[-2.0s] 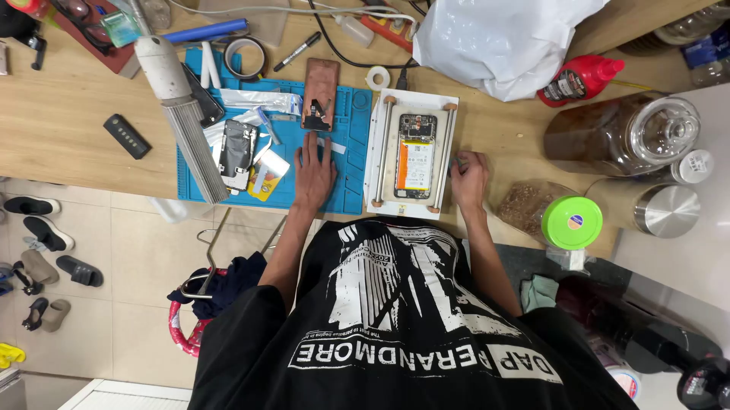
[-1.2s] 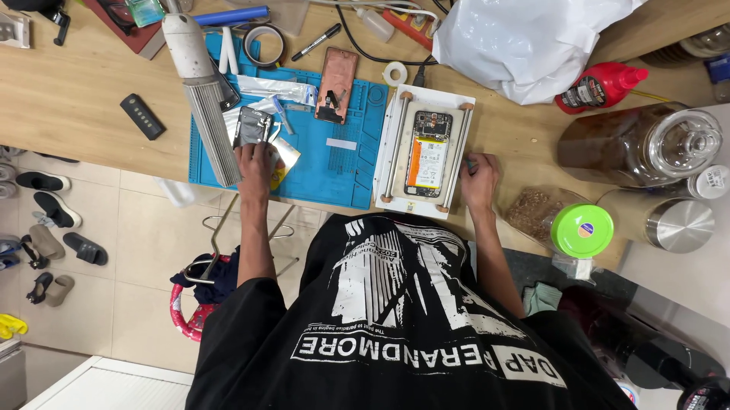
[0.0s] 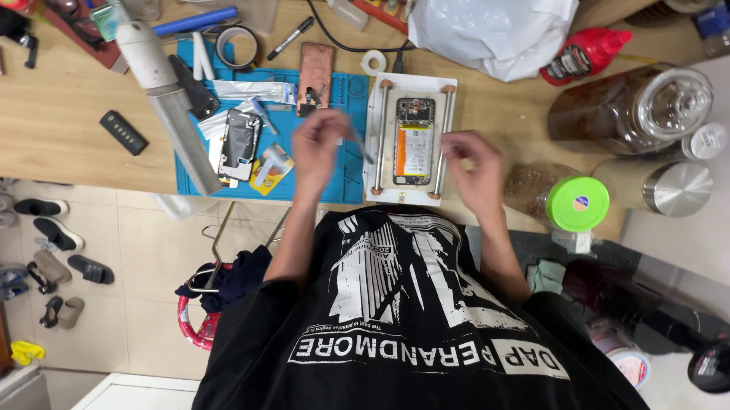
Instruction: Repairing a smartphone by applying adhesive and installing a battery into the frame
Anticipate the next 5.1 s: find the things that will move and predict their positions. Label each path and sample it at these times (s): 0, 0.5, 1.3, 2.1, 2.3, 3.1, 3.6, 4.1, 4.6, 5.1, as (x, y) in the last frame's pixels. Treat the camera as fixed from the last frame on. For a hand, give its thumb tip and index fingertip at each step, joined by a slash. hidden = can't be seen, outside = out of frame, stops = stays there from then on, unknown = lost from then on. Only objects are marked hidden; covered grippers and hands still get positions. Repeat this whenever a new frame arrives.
thin metal pry tool: (359, 143) (434, 148) (470, 154) hidden hidden (400, 137) (397, 139) (386, 125) (382, 104) (386, 107)
small teal plastic pry card: hidden hidden (456, 145) (456, 145) (455, 145) (402, 136) (398, 138) (383, 135) stops
left hand: (344, 122)/(350, 119) (442, 134)/(446, 129) (437, 165)/(436, 160) (401, 163)/(396, 153) (391, 163)/(389, 155) (388, 168)/(390, 164) (387, 168)/(388, 164) (391, 143)/(388, 147) (391, 137)/(383, 127) (384, 138)/(383, 141)
right hand: (448, 148)/(444, 138) (430, 158)/(433, 149) (476, 147)/(465, 148) (459, 152)/(469, 140) (450, 153)/(457, 142) (412, 132)/(400, 134) (407, 133)/(396, 136) (394, 132)/(377, 117) (383, 104)/(374, 102) (379, 116)/(386, 118)

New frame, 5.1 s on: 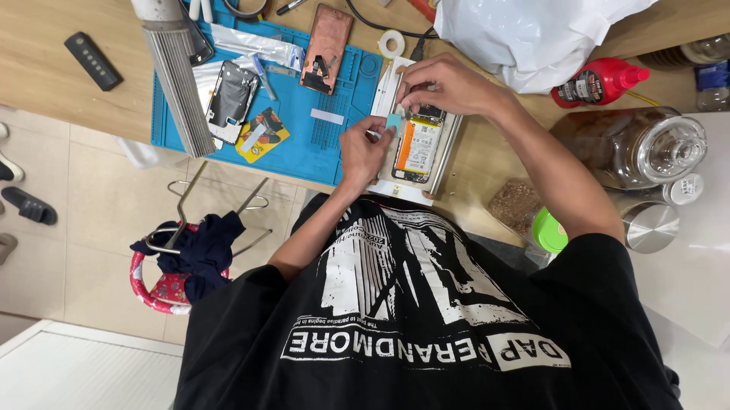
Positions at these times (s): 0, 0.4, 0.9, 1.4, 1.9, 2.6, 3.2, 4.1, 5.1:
thin metal pry tool: (406, 96) (406, 99) (409, 98) (413, 97) (417, 94) (420, 93) (422, 95) hidden (389, 118)
small teal plastic pry card: (394, 122) (393, 127) (395, 135) (399, 137) (401, 134) (402, 133) (406, 135) (394, 127) (392, 129)
left hand: (393, 127)/(390, 130) (392, 134)/(391, 135) (393, 142)/(393, 144) (396, 145)/(394, 147) (396, 142)/(395, 145) (398, 142)/(396, 143) (402, 143)/(400, 143) (393, 133)/(388, 143) (394, 136)/(393, 142)
right hand: (398, 104)/(404, 107) (399, 104)/(402, 105) (407, 99)/(409, 100) (410, 100)/(411, 100) (417, 94)/(418, 98) (420, 97)/(421, 100) (413, 103)/(414, 104) (394, 110)/(401, 113) (386, 118)/(388, 121)

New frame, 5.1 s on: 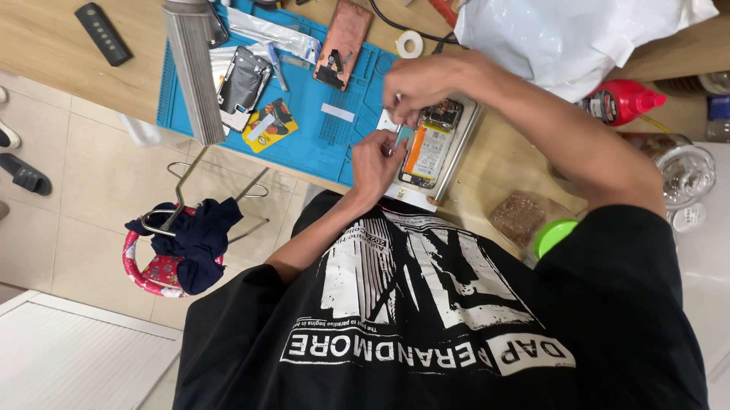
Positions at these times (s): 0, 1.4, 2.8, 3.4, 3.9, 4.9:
thin metal pry tool: (400, 123) (399, 119) hidden (406, 110) (403, 107) (398, 101)
left hand: (403, 141)/(401, 147) (408, 141)/(401, 148) (407, 145)/(401, 150) (406, 138)/(398, 137) (406, 137)/(397, 139) (405, 137)/(396, 131)
right hand: (398, 123)/(399, 126) (391, 123)/(397, 128) (414, 130)/(410, 130) (409, 101)/(409, 113) (409, 123)/(411, 127) (400, 108)/(400, 99)

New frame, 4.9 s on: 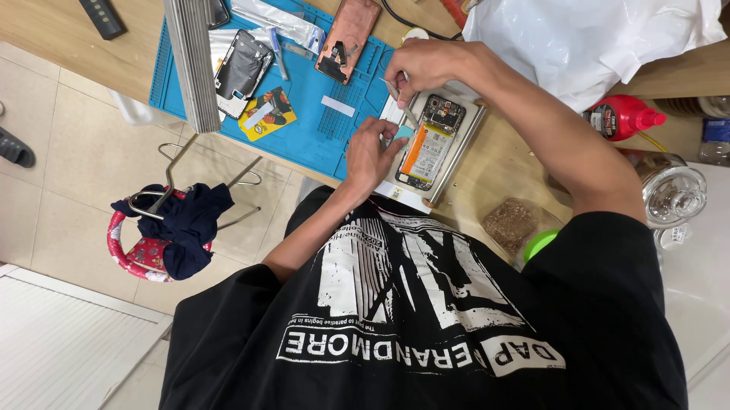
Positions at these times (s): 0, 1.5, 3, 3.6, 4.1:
left hand: (405, 139)/(396, 132) (430, 176)/(399, 153) stops
right hand: (402, 109)/(402, 100) (400, 115)/(407, 111) (402, 116)/(406, 111) (401, 111)/(412, 111) (396, 112)/(411, 110)

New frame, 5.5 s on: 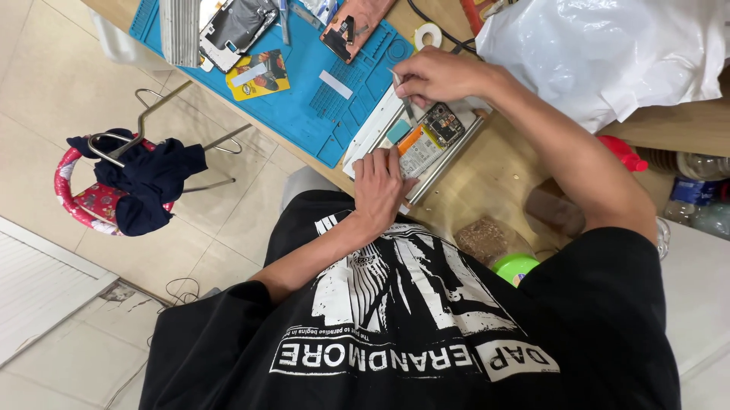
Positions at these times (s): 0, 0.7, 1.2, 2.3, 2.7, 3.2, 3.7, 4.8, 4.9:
thin metal pry tool: (405, 100) hidden hidden hidden hidden (442, 186) (439, 182) (440, 171) (438, 169)
small teal plastic pry card: (398, 131) (397, 133) (397, 134) (406, 70) (455, 171) (443, 173) (441, 165) stops
left hand: (418, 179)/(391, 146) (421, 180)/(389, 153) (418, 178)/(383, 152) (412, 188)/(393, 153) (395, 180)/(439, 142) (386, 163)/(456, 145) stops
right hand: (397, 92)/(418, 96) (396, 132)/(382, 120) (395, 131)/(390, 120) (417, 65)/(412, 65) (461, 175)/(466, 175) (447, 175)/(451, 179) (445, 170)/(447, 173) (440, 166)/(446, 171) (438, 165)/(445, 168)

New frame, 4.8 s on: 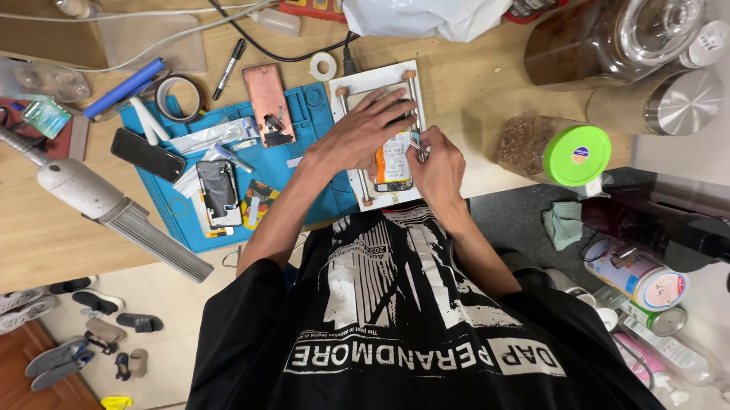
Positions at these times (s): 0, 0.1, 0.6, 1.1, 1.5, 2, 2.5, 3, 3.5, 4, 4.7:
thin metal pry tool: (419, 148) (416, 147) (416, 148) (433, 140) (438, 137) (443, 130) (440, 139) hidden hidden hidden hidden
left hand: (373, 182)/(412, 123) (373, 182)/(410, 122) (372, 180)/(413, 118) (380, 197)/(395, 120) (380, 195)/(398, 121) (380, 197)/(399, 123) (377, 196)/(399, 128) (379, 195)/(399, 126) (379, 197)/(416, 141) (371, 177)/(408, 136) (374, 172)/(412, 137)

